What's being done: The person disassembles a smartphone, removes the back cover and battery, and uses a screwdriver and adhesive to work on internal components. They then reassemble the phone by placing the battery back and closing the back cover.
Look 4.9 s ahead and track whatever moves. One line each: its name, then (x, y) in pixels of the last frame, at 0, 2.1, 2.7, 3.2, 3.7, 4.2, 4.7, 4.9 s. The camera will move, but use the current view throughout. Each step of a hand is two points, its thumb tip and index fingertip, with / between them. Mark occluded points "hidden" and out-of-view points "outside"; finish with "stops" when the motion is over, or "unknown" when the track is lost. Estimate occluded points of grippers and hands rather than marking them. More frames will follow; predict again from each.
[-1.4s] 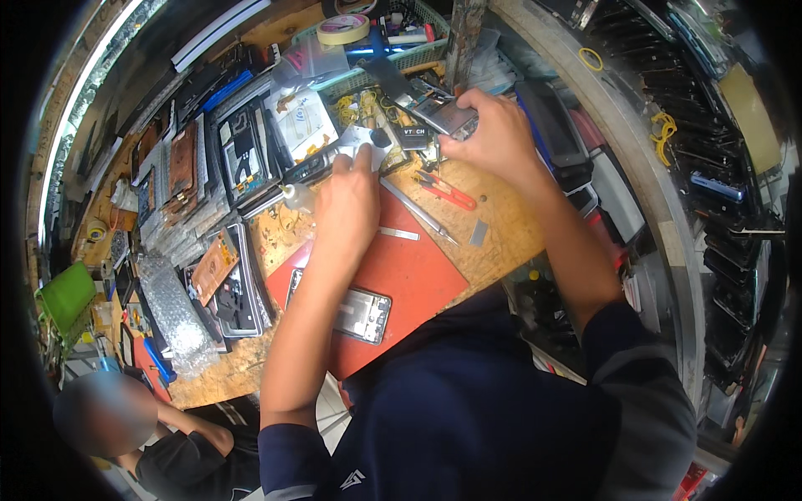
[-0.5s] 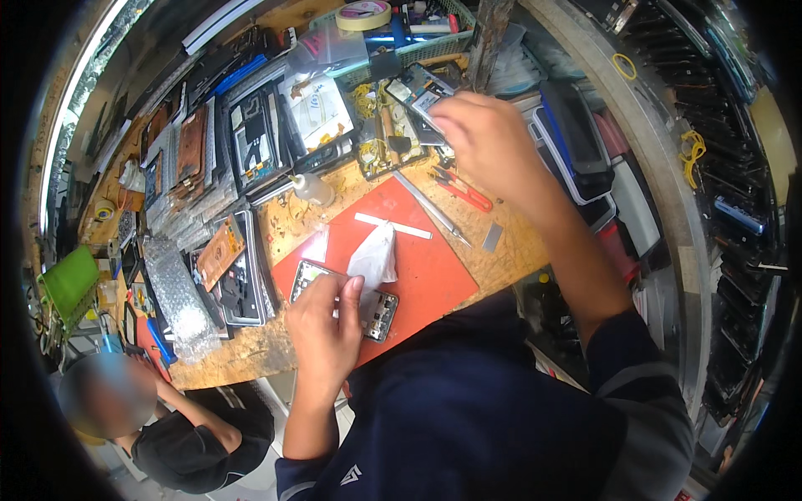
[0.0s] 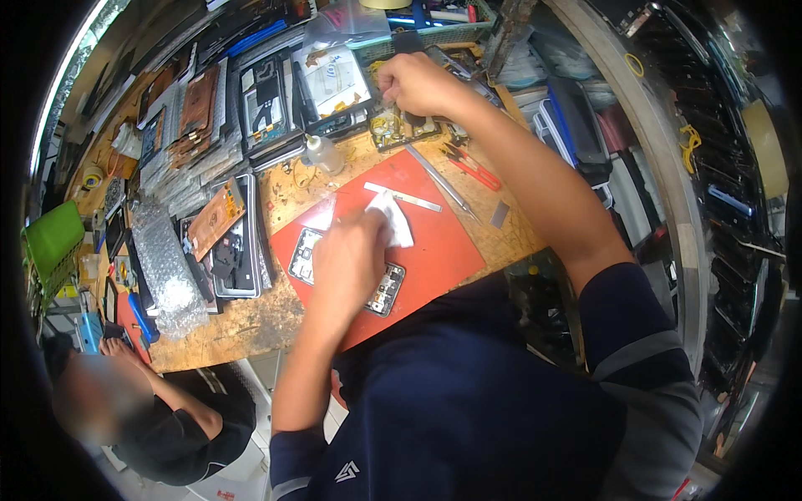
crumpled white tissue: (393, 220) (365, 157) stops
small plastic squeeze bottle: (325, 154) (328, 166) (359, 343) (362, 344) (266, 182) (325, 172) stops
flat metal pry strip: (403, 197) (451, 214) (444, 238) (433, 273) (425, 274) (432, 273) (420, 261) (419, 262)
left hand: (380, 229)/(377, 213) (340, 192)/(315, 150) (366, 354)/(349, 316) (364, 357)/(349, 320) (281, 189)/(248, 165) (311, 189)/(285, 171) (386, 299)/(377, 279) (388, 300)/(379, 279)
right hand: (385, 95)/(386, 85) (438, 241)/(437, 231) (428, 257)/(429, 250) (427, 280)/(419, 276) (427, 272)/(412, 277) (424, 274)/(420, 275) stops

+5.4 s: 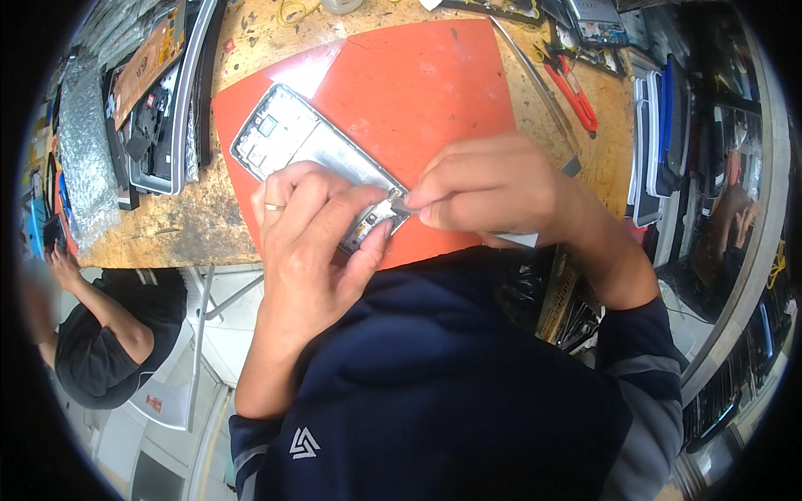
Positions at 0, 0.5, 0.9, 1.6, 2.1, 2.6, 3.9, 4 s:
flat metal pry strip: (476, 227) (482, 241) (490, 256) (486, 239) (487, 251) (472, 236) (442, 19) (442, 19)
metal tweezers: (536, 81) (536, 81) (536, 81) (536, 81) (536, 81) (536, 81) (604, 116) (593, 213)
right hand: (443, 215)/(445, 212) (432, 224)/(446, 215) (432, 224)/(442, 219) (428, 215)/(440, 213) (423, 220)/(450, 216) (434, 212)/(439, 210) (575, 157)/(578, 143) (550, 201)/(565, 185)

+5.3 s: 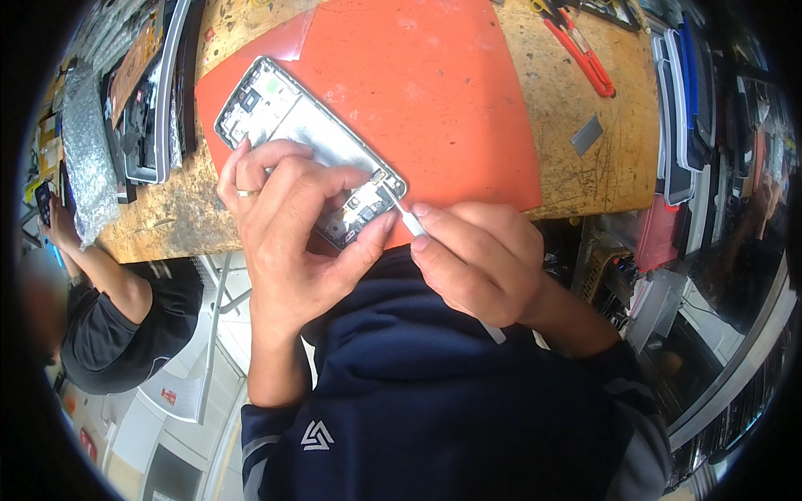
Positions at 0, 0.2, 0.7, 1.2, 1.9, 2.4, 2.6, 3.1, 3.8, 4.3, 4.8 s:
metal tweezers: (439, 257) (439, 255) (428, 249) (570, 141) outside stops
silver phone mid-frame: (311, 138) (311, 139) (310, 137) (310, 143) (290, 149) (488, 17) (477, 43) (450, 35) stops
small phone circuit board: (366, 202) (366, 203) (365, 198) (307, 175) hidden hidden hidden hidden hidden hidden hidden
copper-backed display panel: hidden hidden hidden hidden hidden (316, 145) (316, 145) (329, 141) (237, 139) (238, 165) (182, 110)
left hand: (372, 219)/(358, 182) (373, 218)/(358, 182) (368, 210)/(356, 184) (318, 176)/(302, 163) (207, 131)/(207, 85) (230, 175)/(223, 144) (250, 206)/(248, 186) (343, 256)/(346, 231) (249, 204)/(276, 216) (249, 214)/(275, 228) unknown
right hand: (420, 246)/(427, 241) (423, 248)/(426, 239) (419, 245)/(419, 240) (549, 100)/(548, 64) (371, 231)/(370, 140) (515, 154)/(547, 72) (523, 133)/(555, 81) (392, 171)/(395, 120) (299, 200)/(307, 191) (265, 164)/(261, 152) (215, 103)/(223, 106)

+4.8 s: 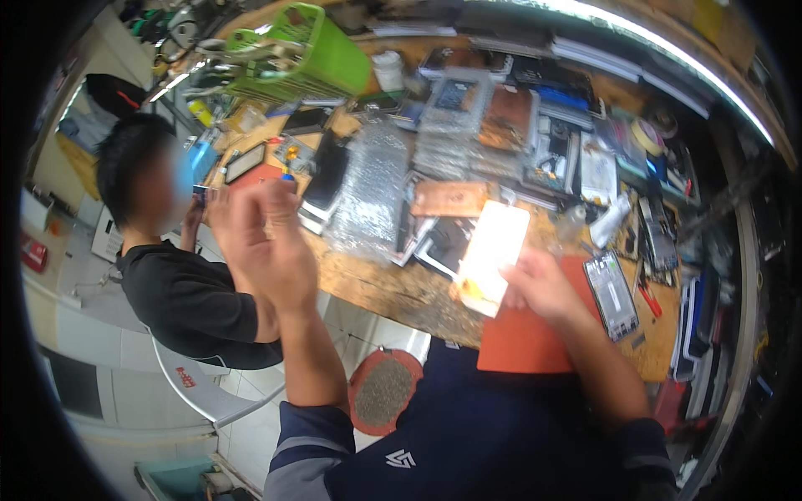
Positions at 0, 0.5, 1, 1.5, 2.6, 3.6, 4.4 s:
copper-backed display panel: (491, 257) (530, 312) stops
black marker pen: hidden hidden hidden (497, 345) (559, 316) (580, 316) (524, 332)
left hand: (271, 178)/(282, 185) (122, 88)/(130, 83) (213, 64)/(213, 62) (456, 354)/(456, 347) (512, 336)/(510, 305) (514, 334)/(509, 316) (501, 328)/(502, 319)
right hand: (497, 264)/(489, 266) (572, 307)/(580, 311) (577, 318)/(579, 322) (522, 371)/(527, 340) (534, 323)/(534, 315) (551, 310)/(554, 306) (491, 342)/(504, 330)

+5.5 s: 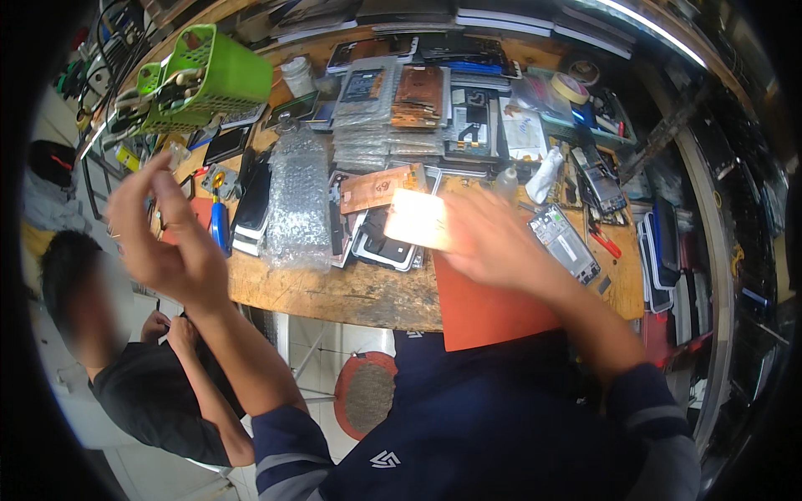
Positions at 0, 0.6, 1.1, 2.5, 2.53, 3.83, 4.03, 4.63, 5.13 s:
silver phone mid-frame: (565, 245) (565, 245) (612, 236) hidden hidden hidden hidden hidden hidden
copper-backed display panel: (429, 222) (387, 185) stops
clear bubble wrap sheet: (298, 197) (298, 197) (298, 197) (298, 197) (298, 197) (298, 197) (296, 198) (350, 203) (524, 250)
green screen in bubble sleeve: hidden hidden hidden hidden hidden hidden hidden (353, 210) (523, 252)
left hand: (160, 173)/(163, 152) (296, 299)/(306, 311) (496, 290)/(494, 294) (497, 294)/(491, 297) (497, 294)/(492, 297) (283, 243)/(256, 243) (298, 233)/(256, 228) (347, 263)/(318, 239) (499, 310)/(483, 271)
right hand: (456, 255)/(448, 196) (526, 276)/(549, 245) (633, 264)/(596, 246) (767, 213)/(745, 168) (759, 209)/(736, 168) (544, 281)/(544, 253) (518, 297)/(514, 274) (506, 296)/(503, 264) (536, 269)/(525, 245)

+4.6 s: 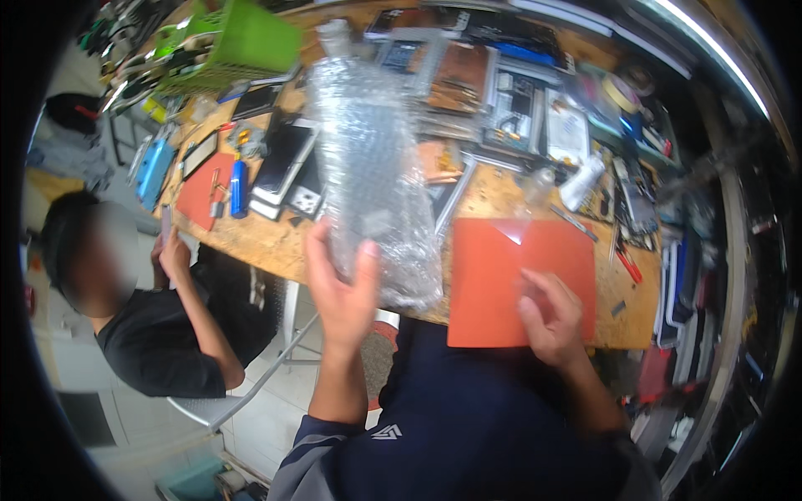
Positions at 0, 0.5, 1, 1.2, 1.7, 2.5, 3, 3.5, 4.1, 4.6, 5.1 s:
crumpled white tissue: (581, 183) (581, 183) (581, 183) (581, 183) (581, 183) (581, 183) (581, 183) (581, 183) (565, 184) (656, 120) (655, 119)
clear bubble wrap sheet: (373, 182) (546, 257) (532, 273) (515, 274) (428, 231) hidden hidden hidden hidden hidden hidden
green screen in bubble sleeve: (376, 188) (546, 260) (543, 278) (534, 277) (563, 266) (348, 196) (327, 181) stops
left hand: (362, 243)/(335, 215) (509, 318)/(501, 276) (512, 271)/(500, 228) (526, 282)/(522, 238) (367, 237)/(363, 208) (302, 193)/(305, 182) (327, 166)/(330, 159) (383, 277)/(386, 269) (441, 351)/(449, 339) (443, 279)/(445, 283) (443, 276)/(443, 296)
right hand: (519, 303)/(523, 269) (555, 280)/(549, 252) (572, 281)/(549, 260) (559, 271)/(549, 248) (570, 282)/(569, 257) (384, 183)/(358, 175) (445, 224)/(425, 208) (577, 230)/(582, 215) (562, 186)/(576, 185) (658, 117)/(664, 111) (616, 221)/(637, 200)

